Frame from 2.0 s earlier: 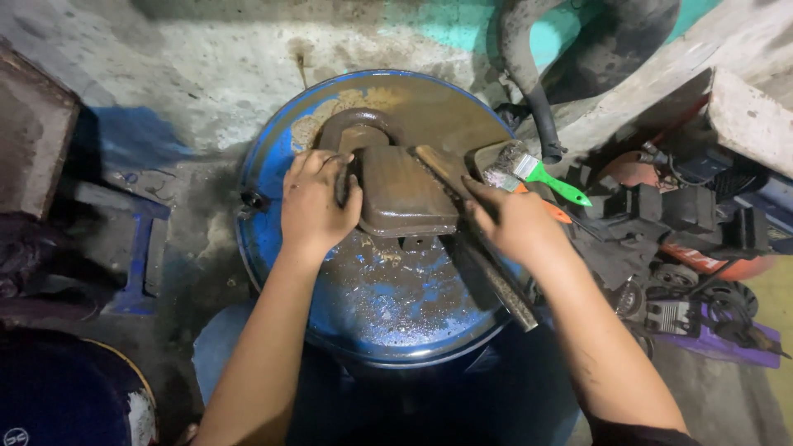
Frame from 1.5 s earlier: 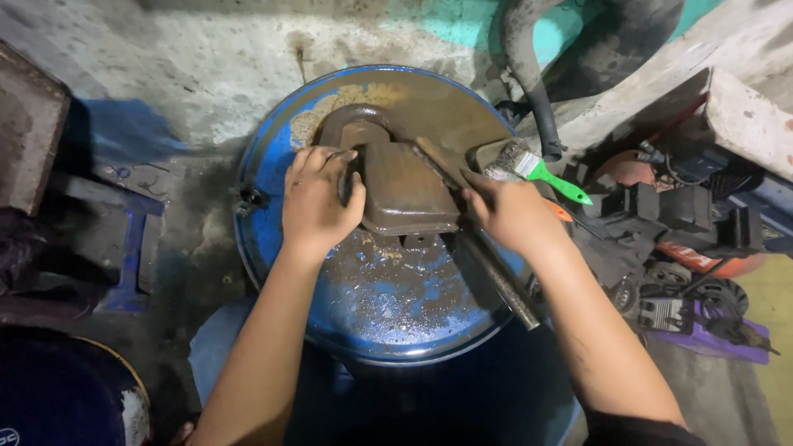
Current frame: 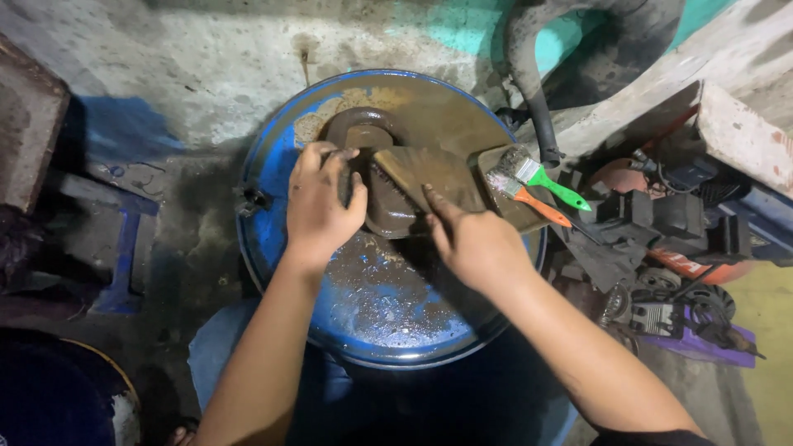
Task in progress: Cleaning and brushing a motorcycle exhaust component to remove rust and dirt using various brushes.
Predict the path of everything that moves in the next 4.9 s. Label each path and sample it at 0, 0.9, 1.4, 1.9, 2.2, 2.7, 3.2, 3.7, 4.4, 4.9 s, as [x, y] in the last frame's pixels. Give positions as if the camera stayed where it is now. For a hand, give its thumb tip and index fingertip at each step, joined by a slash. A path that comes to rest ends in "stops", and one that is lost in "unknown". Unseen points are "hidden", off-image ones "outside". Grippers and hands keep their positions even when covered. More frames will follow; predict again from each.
wooden wire brush: [415, 192] [469, 196] [474, 195] [445, 175] [465, 195] [449, 159] [470, 201] [456, 169] [471, 173] [484, 185]
right hand: [430, 220]/[427, 198] [474, 216]/[476, 195] [484, 214]/[484, 194] [453, 193]/[454, 177] [478, 216]/[473, 195] [457, 170]/[456, 156] [487, 226]/[483, 205] [467, 179]/[463, 163] [482, 181]/[479, 176] [489, 197]/[488, 191]

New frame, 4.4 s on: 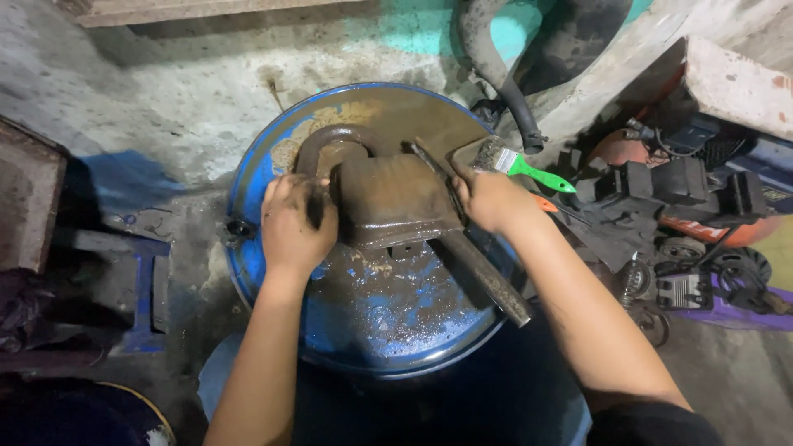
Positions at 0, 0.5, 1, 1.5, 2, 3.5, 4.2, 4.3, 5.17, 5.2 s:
wooden wire brush: [444, 175] [456, 185] [478, 222] [461, 190] [478, 207] [474, 200] [459, 179] [468, 198] [459, 184] [462, 189]
right hand: [455, 181]/[455, 176] [460, 196]/[463, 190] [497, 250]/[494, 233] [474, 208]/[472, 197] [496, 224]/[489, 219] [484, 223]/[477, 208] [470, 201]/[466, 185] [480, 217]/[474, 201] [471, 206]/[463, 185] [476, 215]/[467, 191]

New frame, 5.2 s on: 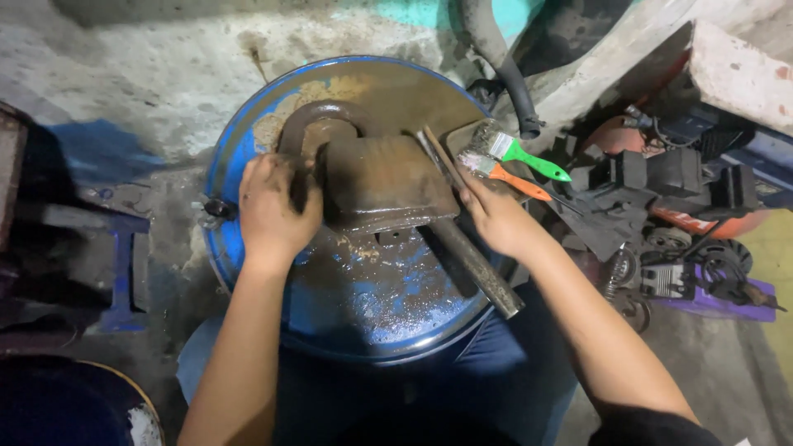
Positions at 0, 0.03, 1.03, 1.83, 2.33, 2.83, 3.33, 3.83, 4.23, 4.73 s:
rusty exhaust muffler with pipes: [385, 183] [386, 184] [390, 184] [390, 184] [389, 184] [388, 183] [385, 181] [368, 187] [365, 185] [359, 196]
wooden wire brush: [451, 168] [455, 175] [509, 206] [513, 196] [505, 201] stops
green-handled paintbrush: [517, 152] [517, 152] [517, 152] [517, 152] [517, 152] [515, 152] [511, 136] [390, 136] [461, 115] [351, 118]
right hand: [463, 193]/[456, 170] [467, 202]/[459, 176] [507, 218]/[499, 204] [520, 215]/[513, 199] [536, 199]/[538, 181] [537, 178]/[550, 160] [515, 137]/[520, 135] [398, 113]/[397, 116] [469, 92]/[471, 96] [345, 106]/[359, 100]

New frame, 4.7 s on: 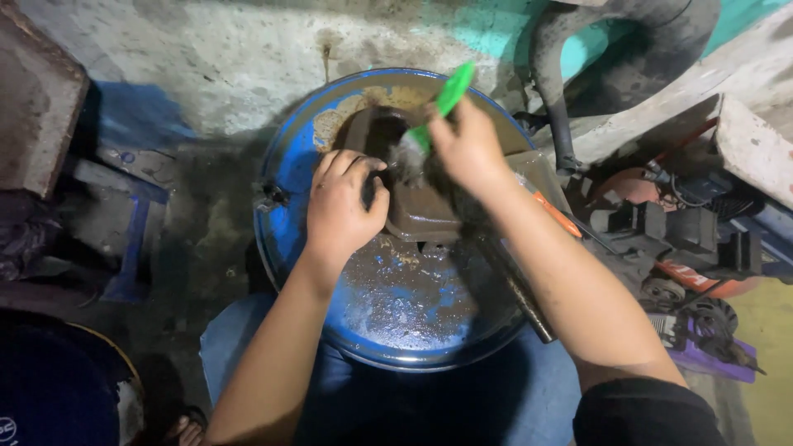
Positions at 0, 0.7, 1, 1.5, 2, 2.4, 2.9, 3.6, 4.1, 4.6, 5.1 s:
rusty exhaust muffler with pipes: [431, 201] [426, 202] [442, 193] [422, 182] [437, 194] [438, 196] [441, 189] [442, 187] [441, 186] [446, 191] [447, 192]
green-handled paintbrush: [429, 126] [414, 128] [524, 142] [442, 188] [472, 164] [467, 157] [491, 216] [481, 136] [537, 201] [515, 140] [532, 151]
right hand: [427, 113]/[437, 110] [408, 131]/[415, 122] [536, 123]/[536, 121] [428, 196]/[437, 180] [469, 168]/[474, 152] [476, 143]/[475, 136] [494, 230]/[489, 224] [483, 132]/[479, 128] [539, 196]/[536, 199] [520, 118]/[520, 118] [501, 150]/[505, 141]

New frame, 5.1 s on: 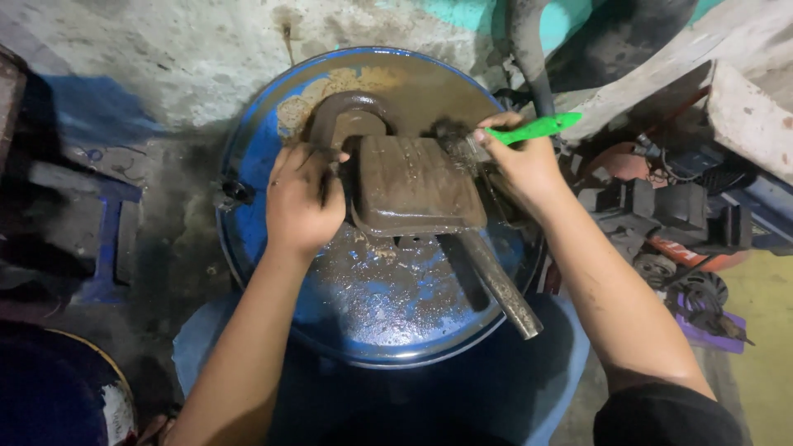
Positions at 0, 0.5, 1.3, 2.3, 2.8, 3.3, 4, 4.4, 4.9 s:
rusty exhaust muffler with pipes: [415, 185] [401, 196] [419, 185] [390, 199] [389, 190] [383, 183] [396, 186] [406, 187] [408, 185]
green-handled paintbrush: [508, 135] [420, 147] [530, 150] [404, 156] [415, 99] [442, 196] [470, 191] [481, 132] [515, 197]
left hand: [327, 173]/[343, 163] [327, 176]/[343, 163] [338, 174]/[348, 163] [316, 159]/[335, 162] [321, 171]/[330, 154] [320, 171]/[335, 155] [321, 175]/[334, 162] [321, 169]/[335, 163] [321, 161]/[336, 156]
right hand: [475, 135]/[480, 125] [385, 159]/[386, 145] [519, 160]/[526, 149] [374, 172]/[371, 159] [388, 111]/[386, 103] [404, 211]/[404, 200] [437, 198]/[435, 189] [455, 136]/[452, 130] [478, 206]/[477, 195]

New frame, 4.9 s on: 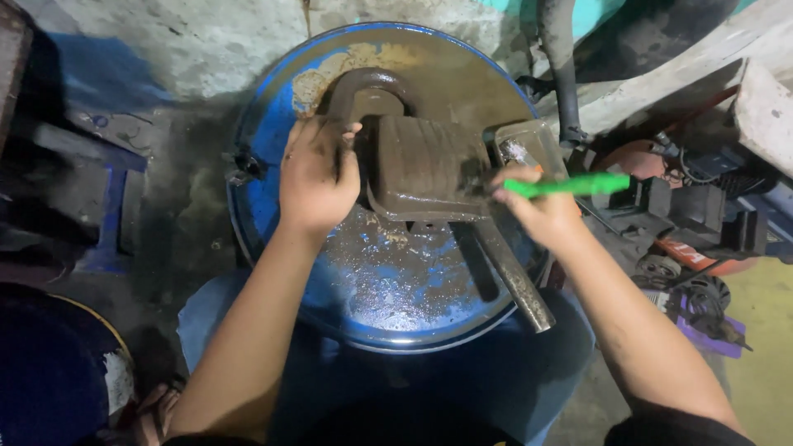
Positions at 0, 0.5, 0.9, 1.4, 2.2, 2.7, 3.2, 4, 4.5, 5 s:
green-handled paintbrush: [535, 187] [537, 153] [558, 192] [530, 144] [506, 111] [519, 175] [420, 244] [445, 219] [448, 227] [528, 215]
right hand: [495, 194]/[496, 183] [502, 152]/[504, 143] [521, 189]/[522, 180] [497, 142]/[496, 133] [480, 108]/[482, 102] [484, 169]/[493, 156] [392, 243]/[389, 233] [414, 225]/[412, 211] [419, 234]/[416, 217] [512, 222]/[516, 213]

